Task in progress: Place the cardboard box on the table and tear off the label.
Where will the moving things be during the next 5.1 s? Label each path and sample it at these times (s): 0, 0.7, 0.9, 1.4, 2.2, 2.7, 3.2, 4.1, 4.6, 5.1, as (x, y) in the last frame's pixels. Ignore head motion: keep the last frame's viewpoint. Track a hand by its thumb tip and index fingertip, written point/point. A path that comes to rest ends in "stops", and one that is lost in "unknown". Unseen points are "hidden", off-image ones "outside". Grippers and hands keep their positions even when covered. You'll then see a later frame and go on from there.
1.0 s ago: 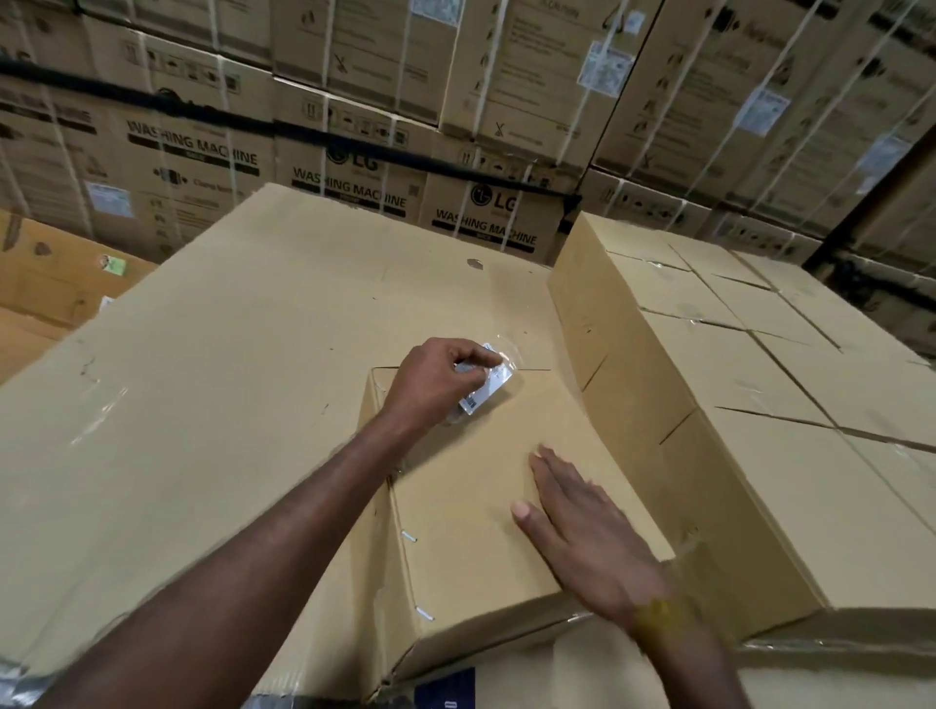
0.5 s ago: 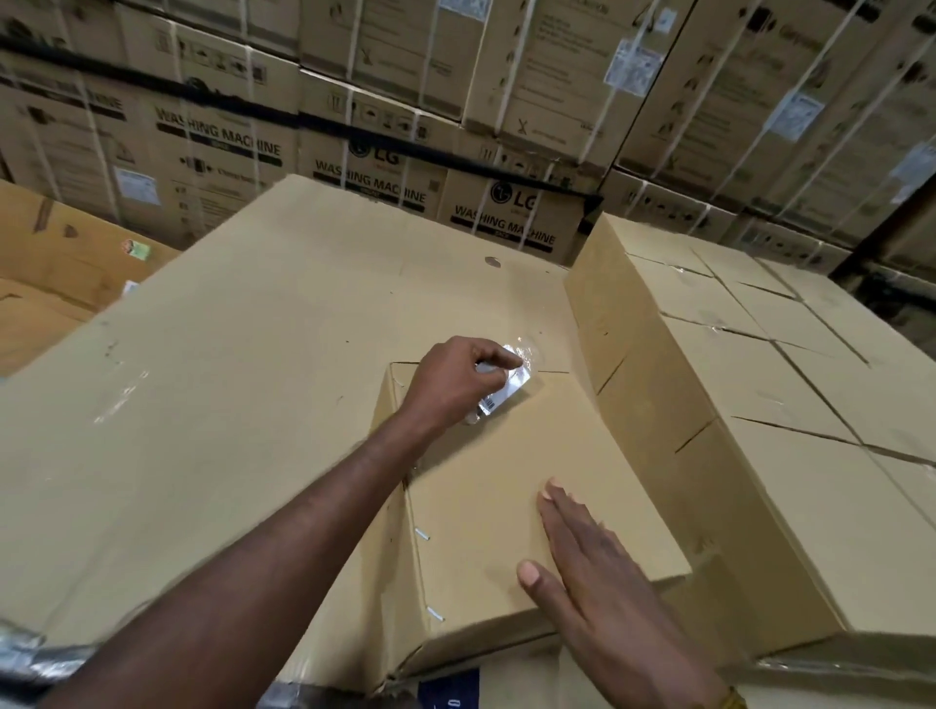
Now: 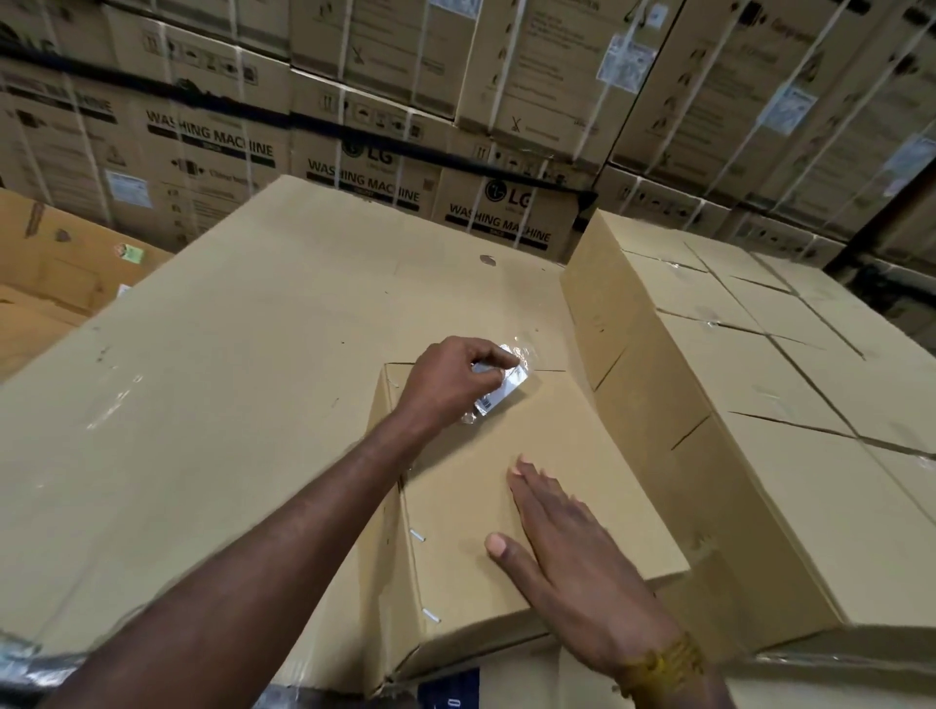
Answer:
small plain cardboard box: (512, 523) (512, 523) (512, 523) (512, 523) (512, 523) (503, 524) (500, 524) (590, 412) (617, 396) (604, 408)
white and blue label with clear tape: (500, 384) (504, 380) (502, 383) (501, 384) (503, 385) (500, 387) (508, 387) (585, 379) (612, 362) (667, 576)
left hand: (490, 372)/(513, 360) (495, 371)/(515, 361) (494, 372)/(516, 359) (495, 373)/(518, 362) (497, 372)/(518, 364) (498, 373)/(518, 361) (498, 379)/(523, 366) (583, 372)/(600, 366) (613, 353)/(619, 345) (670, 586)/(679, 571)
right hand: (494, 534)/(509, 460) (475, 474)/(496, 420) (499, 567)/(510, 474) (484, 537)/(505, 454) (568, 440)/(587, 405) (552, 452)/(556, 414) (560, 482)/(567, 436) (618, 419)/(627, 388) (646, 395)/(654, 379) (667, 583)/(671, 578)

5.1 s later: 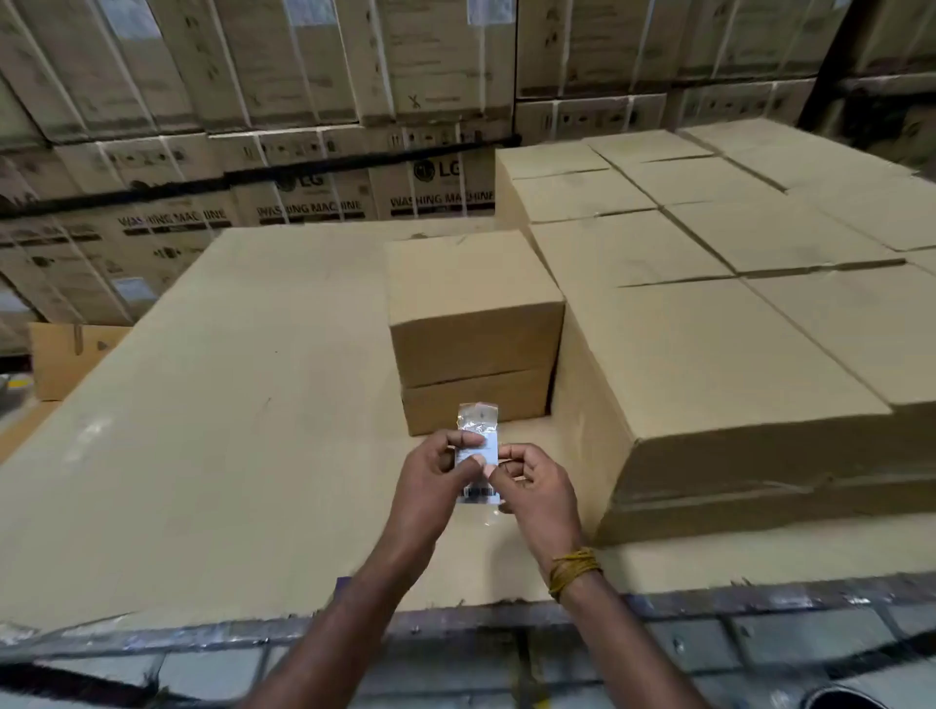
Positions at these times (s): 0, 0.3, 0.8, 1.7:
white and blue label with clear tape: (478, 456) (554, 651) outside outside
left hand: (477, 464)/(484, 448) (559, 662)/(561, 675) outside outside
right hand: (482, 463)/(491, 458) (560, 664)/(565, 665) outside outside

